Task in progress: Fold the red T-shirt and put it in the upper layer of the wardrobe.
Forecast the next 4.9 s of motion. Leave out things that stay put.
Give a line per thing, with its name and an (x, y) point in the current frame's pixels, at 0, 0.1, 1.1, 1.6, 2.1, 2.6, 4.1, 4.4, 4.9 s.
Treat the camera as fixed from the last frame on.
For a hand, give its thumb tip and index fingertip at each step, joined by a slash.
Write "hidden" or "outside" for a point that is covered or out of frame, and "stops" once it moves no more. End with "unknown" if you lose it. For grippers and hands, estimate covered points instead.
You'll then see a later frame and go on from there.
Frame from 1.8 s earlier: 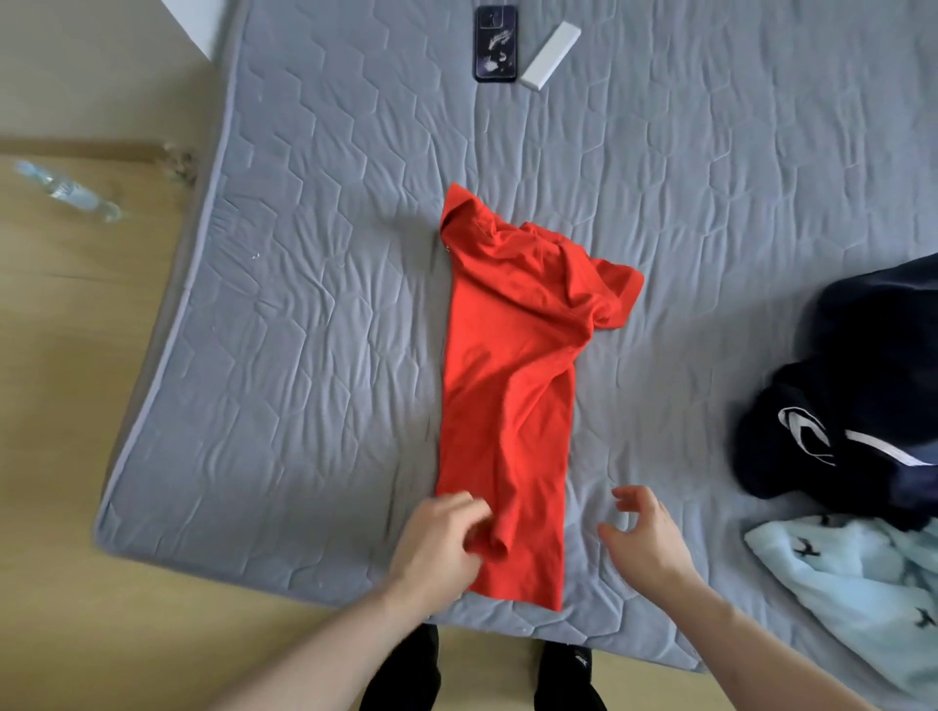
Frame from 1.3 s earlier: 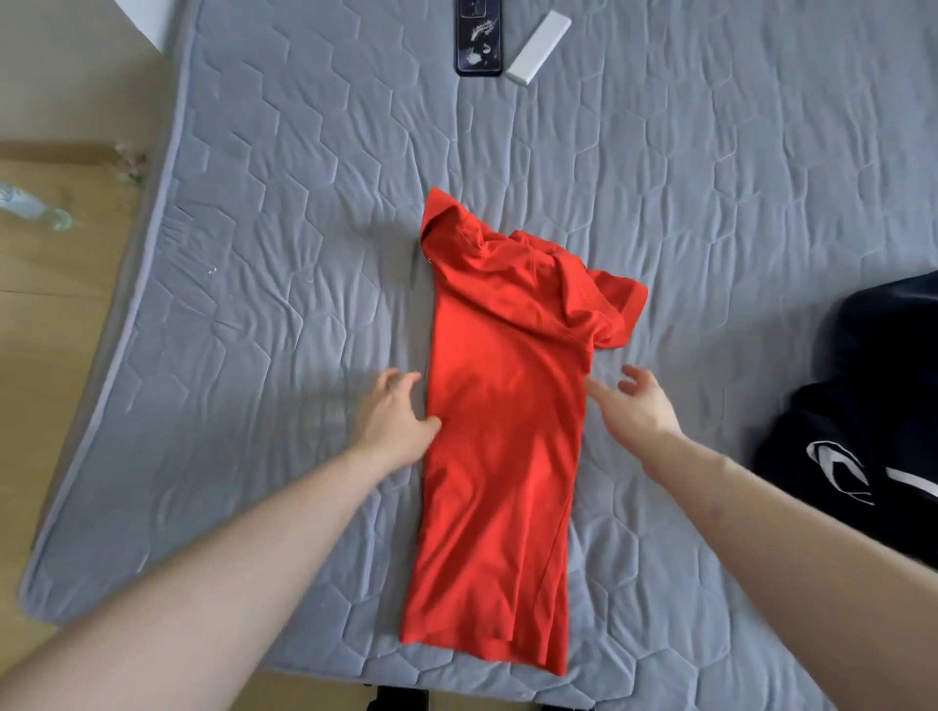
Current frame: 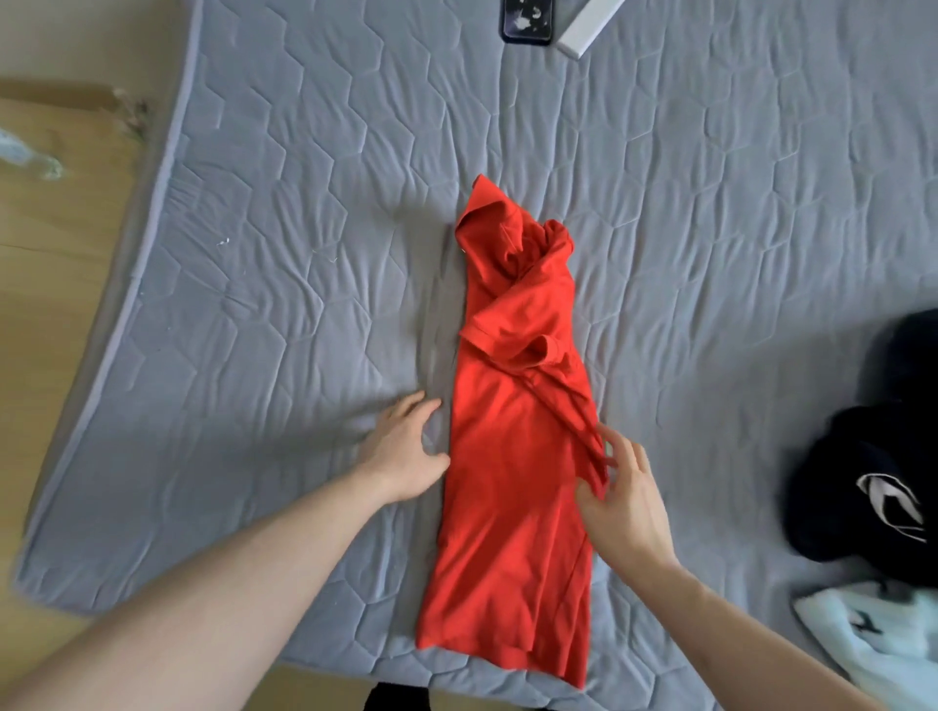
red T-shirt: (520, 437) (524, 436) (527, 402) (532, 301) (532, 317) (549, 378) hidden hidden hidden
left hand: (442, 457)/(432, 400) (441, 496)/(430, 455) (450, 512)/(461, 489) (475, 221)/(436, 181) (534, 303)/(512, 212) (505, 371)/(506, 376) unknown
right hand: (580, 484)/(596, 428) (575, 531)/(604, 487) (621, 510)/(602, 473) (587, 270)/(622, 240) (553, 396)/(587, 409) (636, 390)/(649, 387) unknown

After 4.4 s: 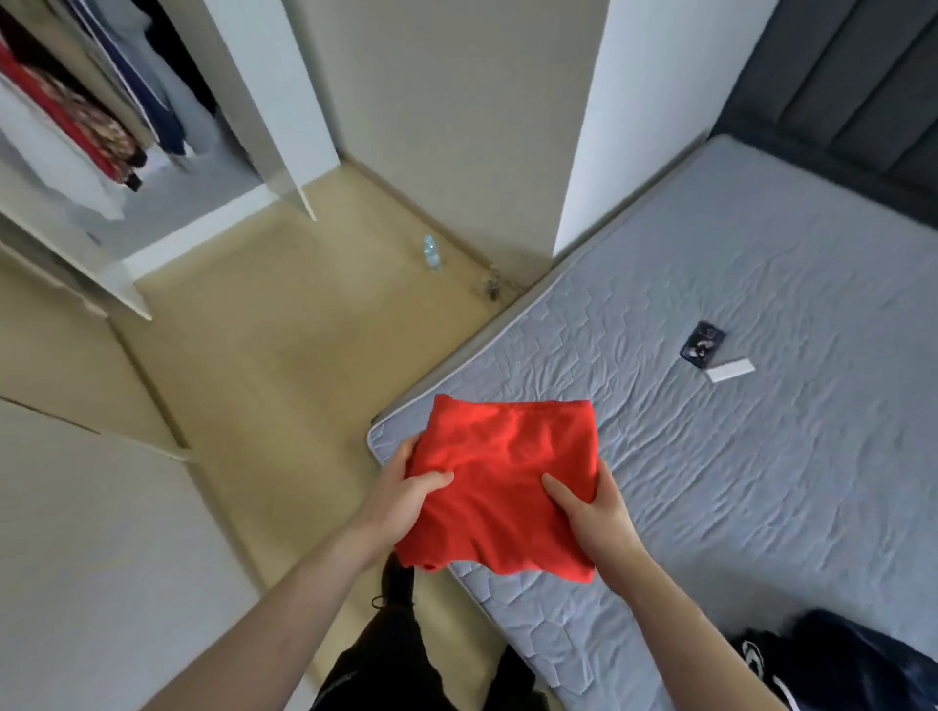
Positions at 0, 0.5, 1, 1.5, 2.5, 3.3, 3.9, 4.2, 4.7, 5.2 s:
red T-shirt: (503, 487) (216, 333) (19, 172) outside outside outside outside outside outside outside
left hand: (453, 476)/(444, 437) (129, 327)/(135, 298) outside outside outside outside outside outside outside outside
right hand: (543, 475)/(559, 456) (265, 321)/(286, 298) (56, 148)/(82, 130) outside outside outside outside outside outside outside

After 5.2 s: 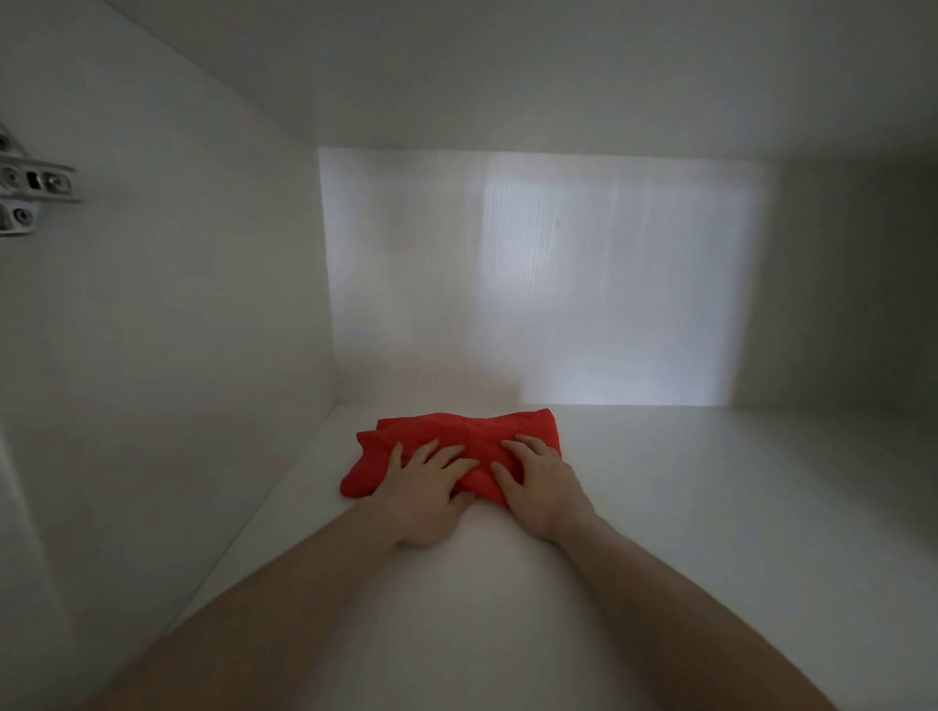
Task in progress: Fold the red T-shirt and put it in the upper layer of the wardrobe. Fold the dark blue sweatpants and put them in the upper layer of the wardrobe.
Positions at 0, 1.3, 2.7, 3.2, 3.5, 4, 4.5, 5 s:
red T-shirt: (459, 450) (406, 414) hidden hidden hidden hidden hidden hidden
left hand: (473, 486)/(474, 454) (423, 462)/(421, 421) unknown

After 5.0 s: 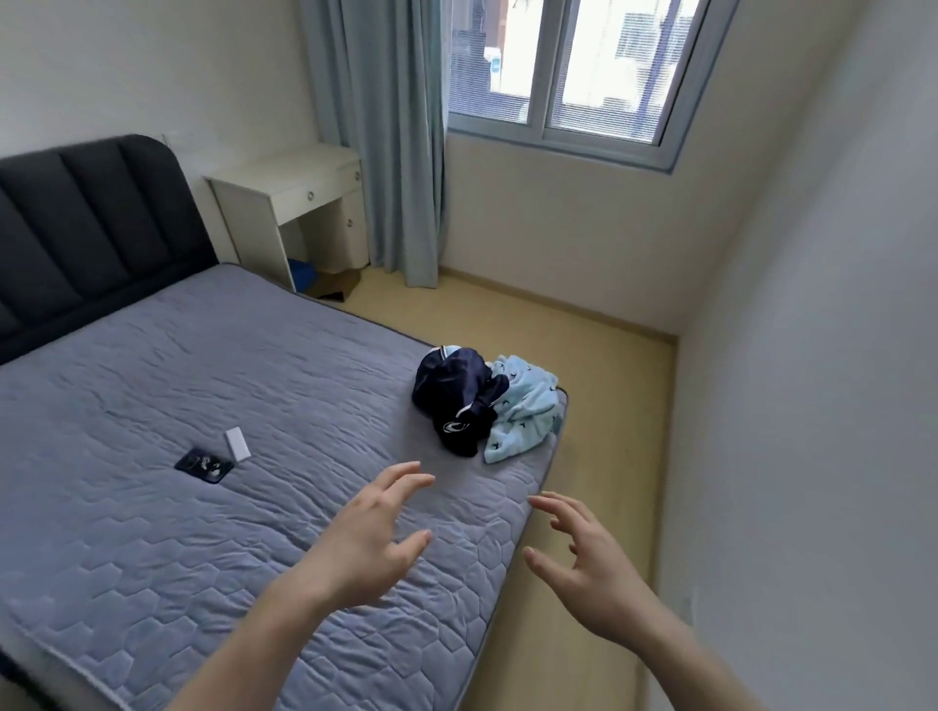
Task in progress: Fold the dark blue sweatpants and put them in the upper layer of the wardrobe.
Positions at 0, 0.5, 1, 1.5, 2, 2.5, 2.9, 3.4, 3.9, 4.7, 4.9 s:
dark blue sweatpants with white stripes: (454, 390) (454, 390) (454, 390) (458, 382) (449, 381) (456, 395) (418, 456) (318, 454) (300, 464) (371, 451) (357, 456)
left hand: (431, 529)/(434, 475) (433, 429)/(421, 396) (440, 378)/(427, 360) (423, 411)/(410, 402) (432, 423)/(418, 417) (467, 383)/(452, 376) (406, 382)/(405, 379) (363, 327)/(367, 316) (187, 484)/(119, 487) (471, 466)/(398, 462) (461, 431)/(387, 449)
right hand: (523, 550)/(527, 498) (517, 409)/(510, 386) (508, 369)/(503, 361) (467, 399)/(460, 392) (457, 368)/(447, 368) (474, 311)/(467, 311) (459, 366)/(449, 365) (431, 459)/(405, 452) (364, 387)/(398, 394) (356, 366)/(344, 386) (359, 350)/(350, 363)

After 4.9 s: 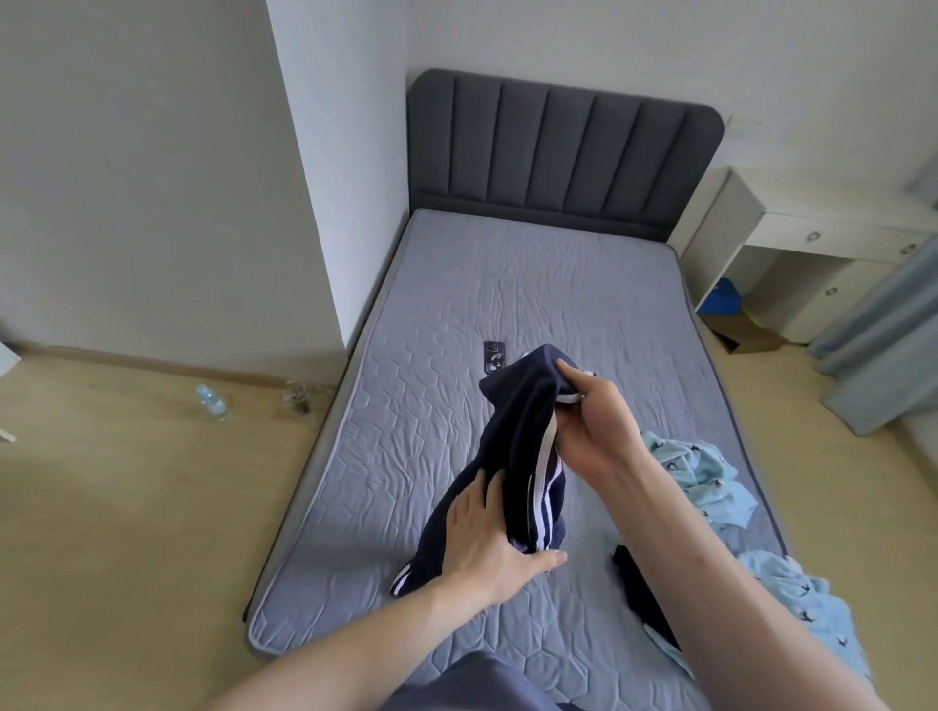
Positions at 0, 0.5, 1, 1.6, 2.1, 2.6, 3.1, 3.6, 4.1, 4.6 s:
dark blue sweatpants with white stripes: (513, 454) (489, 510) (466, 551) (486, 556) (491, 537) (517, 271) (529, 262) (486, 499) (472, 551) (471, 553)
left hand: (563, 552)/(505, 474) (458, 447)/(456, 462) (457, 432)/(473, 454) (444, 546)/(439, 539) (431, 487)/(410, 487) (478, 131)/(470, 127) (482, 235)/(479, 229) (433, 566)/(447, 557) (428, 669)/(440, 666) (433, 639)/(416, 637)
right hand: (554, 373)/(531, 374) (569, 472)/(572, 443) (486, 493)/(490, 474) (530, 507)/(554, 506) (565, 500)/(606, 520) (636, 196)/(641, 209) (643, 280)/(624, 272) (567, 563)/(539, 552) (543, 670)/(527, 654) (526, 653)/(522, 640)

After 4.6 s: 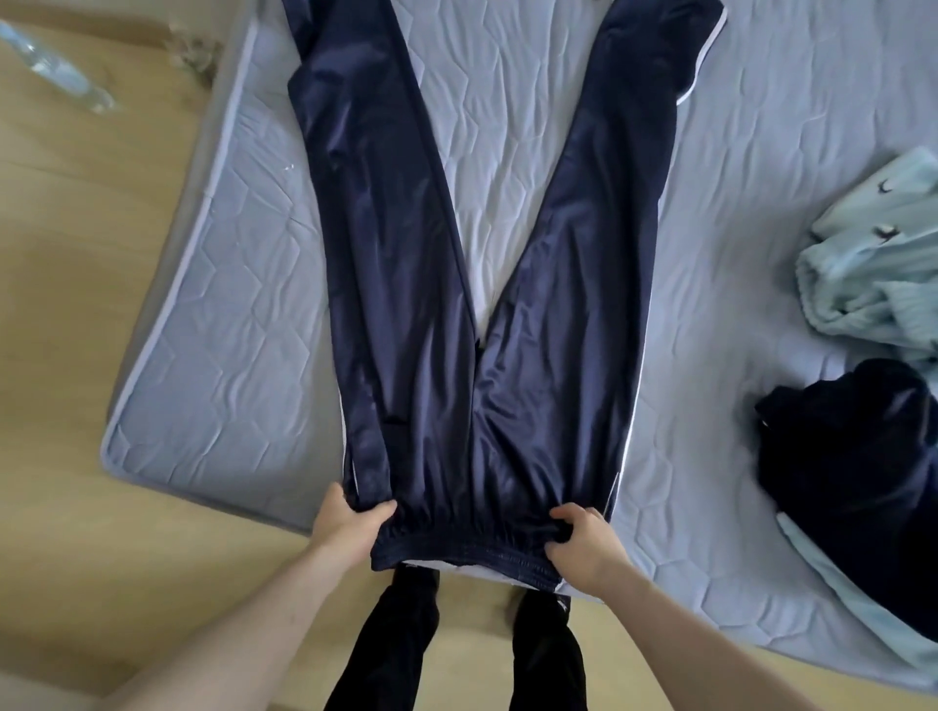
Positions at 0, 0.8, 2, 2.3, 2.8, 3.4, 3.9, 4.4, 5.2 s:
dark blue sweatpants with white stripes: (481, 367) (561, 318) (576, 284) (574, 286) (582, 254) (603, 175) (581, 243) (577, 294) (561, 312)
left hand: (395, 504)/(370, 492) (608, 549)/(611, 533) (680, 106)/(656, 22) (556, 167)/(550, 147) (506, 224)/(481, 146) (512, 227)/(478, 141) (513, 227)/(479, 138) (493, 272)/(465, 227) (510, 543)/(502, 536)
right hand: (554, 545)/(552, 512) (659, 471)/(642, 451) (637, 386)/(629, 384) (654, 370)/(652, 358) (611, 167)/(614, 117) outside (624, 222)/(654, 229) (622, 338)/(621, 347) (592, 552)/(594, 546)

